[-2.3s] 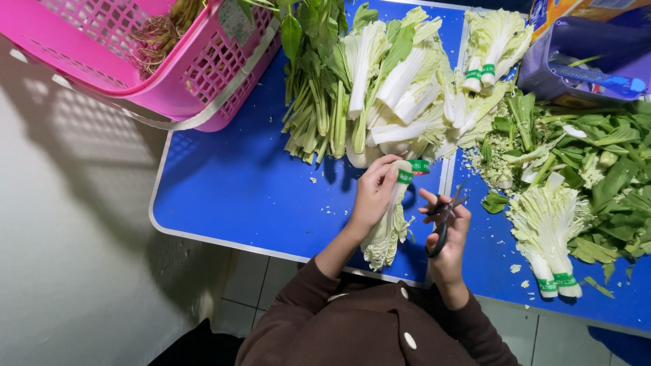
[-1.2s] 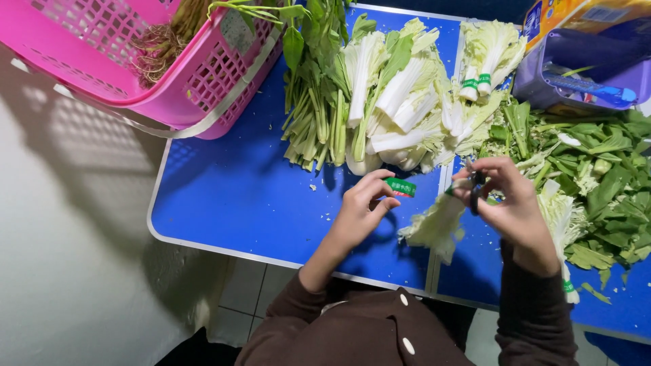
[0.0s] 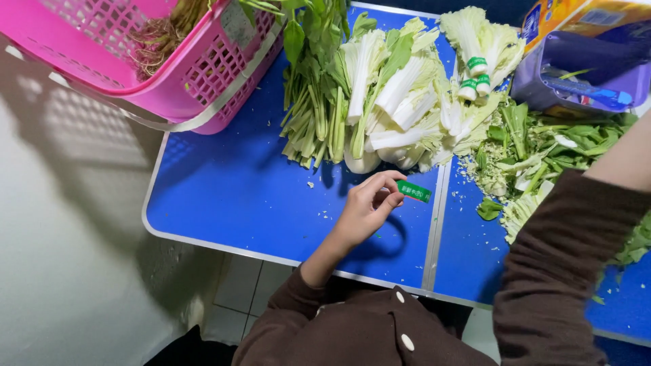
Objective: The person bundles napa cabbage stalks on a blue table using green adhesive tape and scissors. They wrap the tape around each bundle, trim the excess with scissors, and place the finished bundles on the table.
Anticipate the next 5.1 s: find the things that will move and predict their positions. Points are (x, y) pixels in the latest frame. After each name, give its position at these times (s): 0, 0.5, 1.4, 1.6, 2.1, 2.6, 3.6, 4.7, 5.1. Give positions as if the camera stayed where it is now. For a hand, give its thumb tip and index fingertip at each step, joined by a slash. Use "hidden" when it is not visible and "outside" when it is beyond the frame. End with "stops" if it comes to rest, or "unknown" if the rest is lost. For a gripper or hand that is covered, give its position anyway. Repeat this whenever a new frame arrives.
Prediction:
black-handled scissors: hidden (439, 205) (456, 203) (461, 202) stops
green adhesive tape roll: (410, 190) (406, 188) (416, 185) (408, 183) (414, 187) (409, 183) (397, 165) (420, 186) (430, 192)
left hand: (403, 191)/(397, 195) (398, 188)/(396, 194) (411, 193)/(401, 183) (407, 185)/(395, 178) (408, 186)/(399, 184) (405, 187)/(396, 189) (406, 191)/(399, 195) (425, 208)/(417, 212) (422, 209)/(412, 206)
right hand: (567, 81)/(623, 47) (454, 222)/(446, 197) (423, 197)/(426, 169) (415, 194)/(414, 175) (424, 198)/(425, 175) (424, 187)/(420, 183) (477, 177)/(460, 186) (453, 180)/(451, 188) (462, 182)/(461, 190)

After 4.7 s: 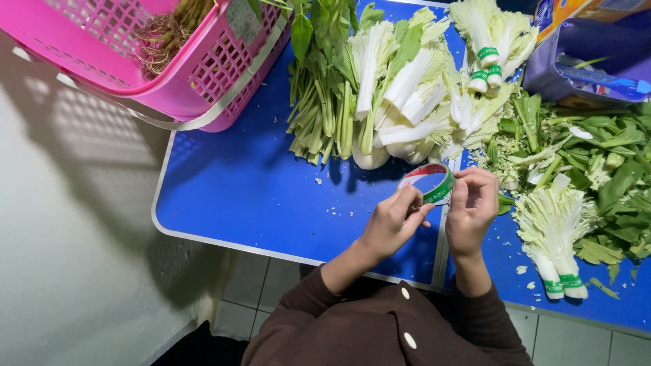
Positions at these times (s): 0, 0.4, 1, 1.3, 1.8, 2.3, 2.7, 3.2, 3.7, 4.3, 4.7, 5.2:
green adhesive tape roll: (427, 185) (438, 192) (448, 187) (448, 189) (460, 187) stops
loose napa cabbage leaf: (410, 74) (410, 74) (410, 74) (410, 74) (414, 72) (432, 46) (442, 186) (438, 178) (442, 187) (429, 192) (425, 192) (418, 200)
left hand: (430, 206)/(422, 210) (428, 207)/(417, 204) (398, 185)/(397, 168) (397, 171)/(397, 161) (396, 105)/(408, 91) (403, 57)/(405, 47) (446, 145)/(439, 154) (441, 160)/(441, 145) (450, 154)/(461, 143) (437, 177)/(455, 174) (420, 185)/(439, 185) (415, 181)/(430, 178)
right hand: (460, 177)/(458, 185) (469, 179)/(467, 188) (428, 202)/(430, 202) (423, 209)/(429, 205) (445, 206)/(455, 199) (455, 209)/(459, 200) (468, 212)/(478, 205) (434, 186)/(448, 164) (478, 238)/(494, 226) (427, 255)/(426, 229) (415, 262)/(411, 239) (423, 262)/(425, 237)

